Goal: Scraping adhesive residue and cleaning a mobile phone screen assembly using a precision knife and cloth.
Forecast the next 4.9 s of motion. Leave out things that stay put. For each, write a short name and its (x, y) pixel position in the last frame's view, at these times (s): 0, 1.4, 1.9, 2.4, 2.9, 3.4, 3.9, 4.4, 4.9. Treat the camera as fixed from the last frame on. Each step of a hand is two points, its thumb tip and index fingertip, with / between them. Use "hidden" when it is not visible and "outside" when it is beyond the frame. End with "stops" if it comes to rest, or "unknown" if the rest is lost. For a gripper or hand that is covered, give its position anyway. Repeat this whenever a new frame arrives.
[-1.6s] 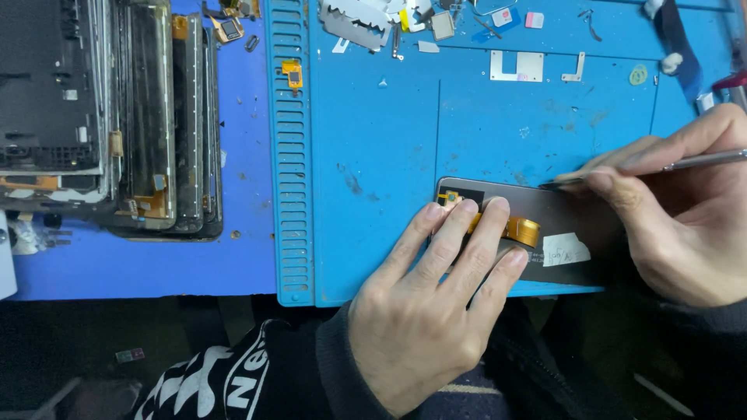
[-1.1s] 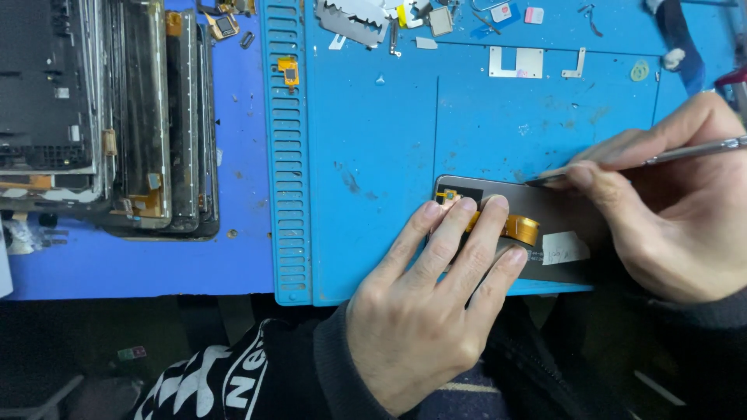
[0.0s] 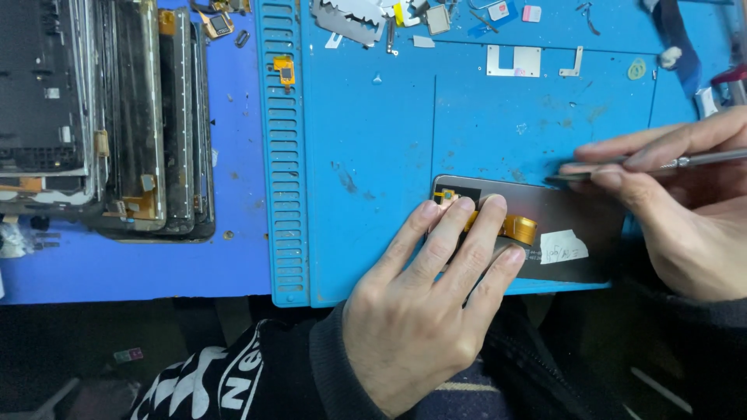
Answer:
silver precision knife: (675, 163) (668, 171) (673, 166) (652, 160) (677, 169) (669, 162) (619, 152) (599, 150) (585, 151)
left hand: (495, 289)/(513, 243) (492, 291)/(507, 242) (495, 287)/(510, 243) (494, 287)/(509, 243) (494, 290)/(510, 244) (495, 291)/(511, 244) (492, 290)/(503, 243) (493, 287)/(499, 244) (489, 290)/(492, 245)
right hand: (606, 160)/(630, 159) (591, 175)/(640, 179) (588, 168)/(638, 165) (577, 159)/(623, 151) (586, 162)/(629, 159) (577, 162)/(619, 158) (541, 158)/(588, 156) (523, 158)/(563, 157) (501, 162)/(537, 163)

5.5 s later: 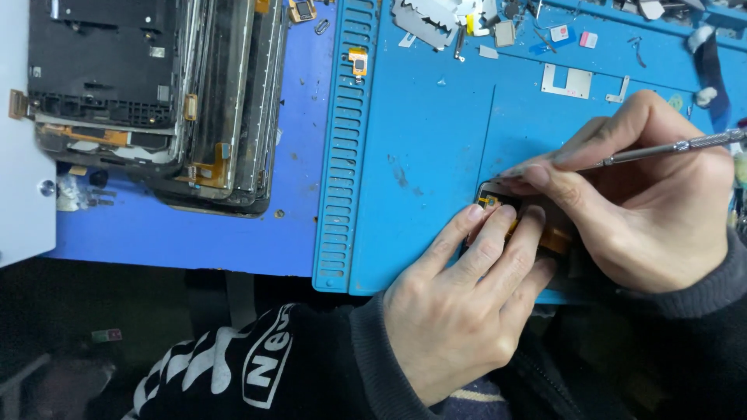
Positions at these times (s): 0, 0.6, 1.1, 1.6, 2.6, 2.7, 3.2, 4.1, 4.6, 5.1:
silver precision knife: (620, 157) (618, 158) (612, 160) (606, 156) (621, 157) (625, 156) (645, 128) (664, 128) (620, 141) (623, 141)
left hand: (530, 297)/(533, 253) (527, 299)/(533, 250) (527, 296)/(531, 252) (526, 294)/(532, 249) (538, 300)/(534, 259) (533, 305)/(536, 262) (527, 290)/(555, 275) (539, 300)/(544, 251) (531, 303)/(516, 256) (522, 303)/(514, 255)
right hand: (542, 163)/(577, 163) (535, 168)/(567, 165) (537, 167)/(572, 160) (536, 169)/(571, 161) (552, 165)/(586, 159) (550, 165)/(581, 158) (543, 158)/(565, 152) (566, 153)/(602, 149) (541, 159)/(578, 159) (539, 158)/(577, 154)

